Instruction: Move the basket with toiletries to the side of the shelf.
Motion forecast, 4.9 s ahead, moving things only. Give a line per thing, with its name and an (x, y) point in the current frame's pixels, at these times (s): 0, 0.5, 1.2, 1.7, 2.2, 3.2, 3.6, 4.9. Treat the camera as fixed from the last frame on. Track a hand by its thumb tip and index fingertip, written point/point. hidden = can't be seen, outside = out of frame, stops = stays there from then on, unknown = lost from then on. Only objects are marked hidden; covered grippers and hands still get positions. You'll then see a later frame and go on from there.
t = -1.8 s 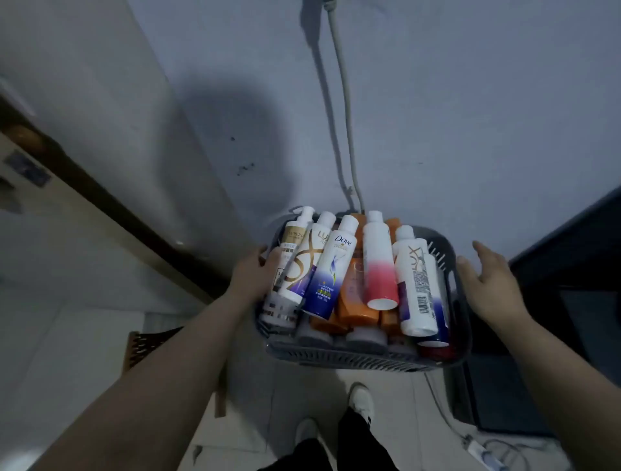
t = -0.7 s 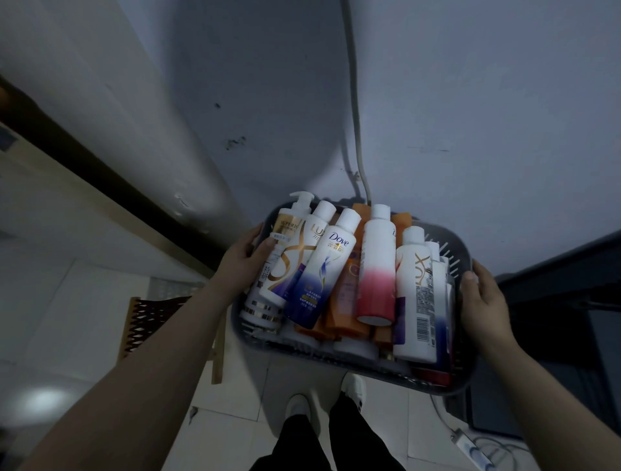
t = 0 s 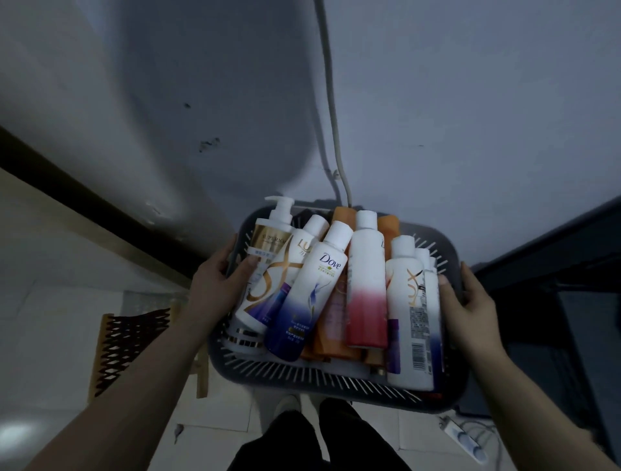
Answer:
gray plastic basket: (338, 309) (332, 367) outside outside outside hidden hidden hidden
white and blue Dove bottle: (310, 293) (302, 338) outside outside outside hidden hidden hidden
white and purple Lux bottle: (408, 314) (413, 398) outside outside outside hidden hidden hidden
white and purple Lux bottle: (285, 275) (277, 310) outside outside outside hidden hidden hidden
white and pink Dove bottle: (367, 281) (374, 343) outside outside outside hidden hidden hidden
white and blue Dove bottle: (433, 316) (441, 417) outside outside outside hidden hidden hidden
left hand: (256, 255)/(255, 241) (256, 281)/(266, 265) outside outside outside unknown
right hand: (438, 277)/(441, 262) (469, 372)/(490, 350) outside unknown

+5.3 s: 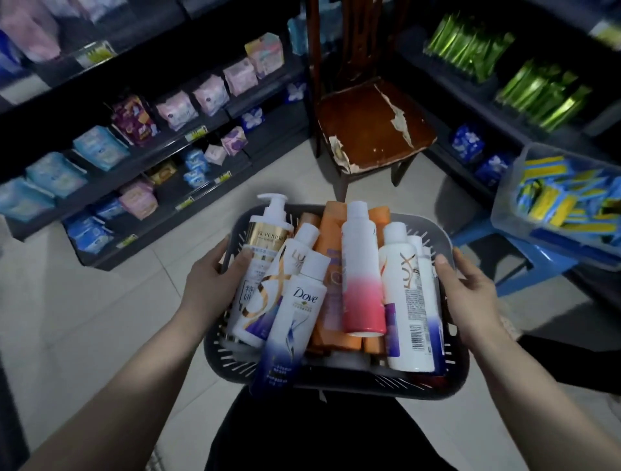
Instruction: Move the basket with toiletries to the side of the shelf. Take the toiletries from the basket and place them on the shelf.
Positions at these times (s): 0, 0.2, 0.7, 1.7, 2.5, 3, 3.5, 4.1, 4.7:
gray plastic basket: (338, 305) (343, 263) (343, 187) (376, 125) (379, 125) (378, 125) (380, 121) (376, 117) (376, 117)
white and blue Dove bottle: (292, 324) (300, 249) (307, 121) (364, 46) (372, 67) (371, 70) (371, 70) (379, 36) (379, 36)
white and purple Lux bottle: (405, 298) (405, 233) (398, 139) (423, 65) (417, 75) (416, 76) (416, 73) (415, 46) (415, 46)
white and purple Lux bottle: (276, 286) (284, 224) (300, 109) (354, 44) (361, 65) stops
white and pink Dove bottle: (362, 270) (364, 218) (369, 133) (397, 74) (394, 83) (394, 85) (395, 80) stops
white and blue Dove bottle: (431, 304) (428, 234) (417, 138) (438, 59) (428, 67) stops
left hand: (250, 247)/(252, 235) (258, 191)/(261, 182) (281, 83)/(284, 73) (339, 27)/(335, 27) (344, 55)/(340, 57) (342, 60)/(339, 57) (342, 55)/(337, 60) (355, 35)/(344, 34) (387, 59)/(369, 44)
right hand: (435, 254)/(452, 244) (432, 190)/(449, 187) (432, 109)/(447, 111) (447, 44)/(454, 43) (433, 54)/(436, 53) (432, 57)/(433, 54) (430, 52)/(433, 56) (433, 21)/(446, 16) (417, 46)/(429, 36)

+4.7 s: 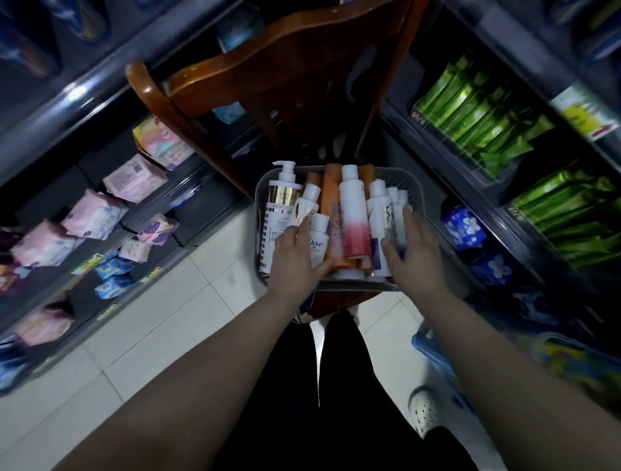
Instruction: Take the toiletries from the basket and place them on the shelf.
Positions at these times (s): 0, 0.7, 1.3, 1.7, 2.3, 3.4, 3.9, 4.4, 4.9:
white and blue Dove bottle: (314, 254) (315, 252) (309, 218) (214, 209) hidden hidden hidden hidden hidden
white and purple Lux bottle: (381, 228) (383, 227) (414, 198) (351, 171) outside hidden hidden hidden hidden
left hand: (334, 257)/(305, 216) (325, 259)/(303, 234) (320, 214)/(294, 180) (240, 192)/(206, 156) unknown
right hand: (384, 238)/(406, 207) (376, 245)/(399, 212) (417, 226)/(396, 193) (338, 192)/(326, 146) outside unknown

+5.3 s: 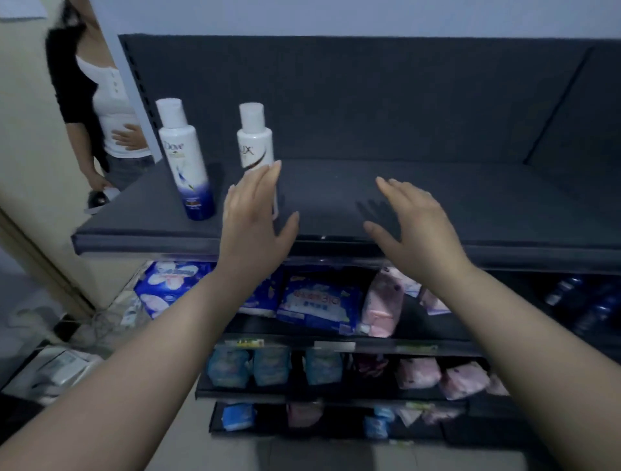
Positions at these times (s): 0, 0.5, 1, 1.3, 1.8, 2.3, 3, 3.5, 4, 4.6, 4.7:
left hand: (294, 214)/(276, 168) (532, 297)/(514, 243) outside outside outside outside outside outside outside outside outside
right hand: (367, 221)/(383, 174) outside outside outside outside outside outside outside outside outside outside

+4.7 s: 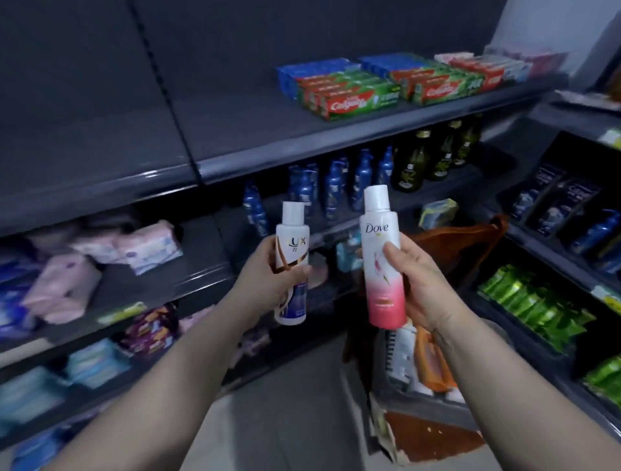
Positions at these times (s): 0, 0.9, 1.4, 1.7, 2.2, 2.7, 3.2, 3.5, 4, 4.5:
white and purple Lux bottle: (291, 264) outside outside outside outside outside outside outside outside hidden
white and pink Dove bottle: (382, 257) outside outside outside outside stops
left hand: (310, 268)/(297, 241) outside outside outside outside outside outside outside outside (106, 226)/(107, 195)
right hand: (386, 246)/(366, 235) outside outside outside outside outside outside outside outside (162, 222)/(171, 172)

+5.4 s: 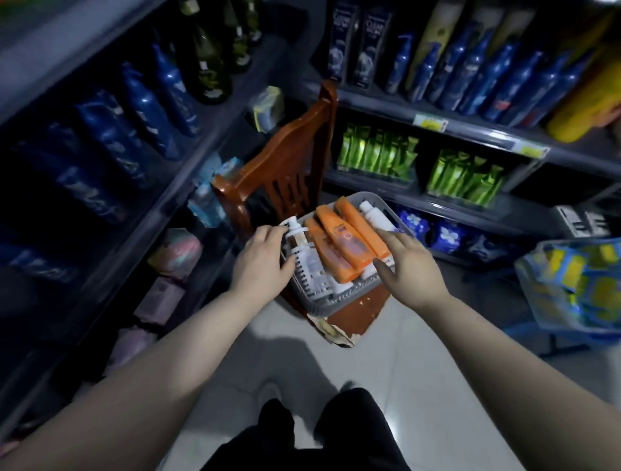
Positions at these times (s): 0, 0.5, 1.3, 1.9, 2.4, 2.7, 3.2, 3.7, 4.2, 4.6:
white and blue Dove bottle: (381, 225) (381, 225) (382, 209) (338, 235) (338, 223) (327, 206) (89, 362) hidden hidden hidden
white and pink Dove bottle: hidden hidden hidden (383, 220) (393, 197) (388, 169) (230, 229) hidden hidden hidden
left hand: (292, 255)/(284, 227) (343, 230)/(321, 223) (371, 206)/(360, 203) (337, 224)/(329, 222) (343, 207)/(339, 210) (330, 191)/(322, 189) (69, 310)/(76, 310) unknown
right hand: (376, 262)/(378, 229) (391, 235)/(387, 215) (378, 211)/(380, 195) (379, 227)/(379, 216) (391, 199)/(386, 184) (380, 162)/(374, 154) (206, 235)/(187, 189) unknown

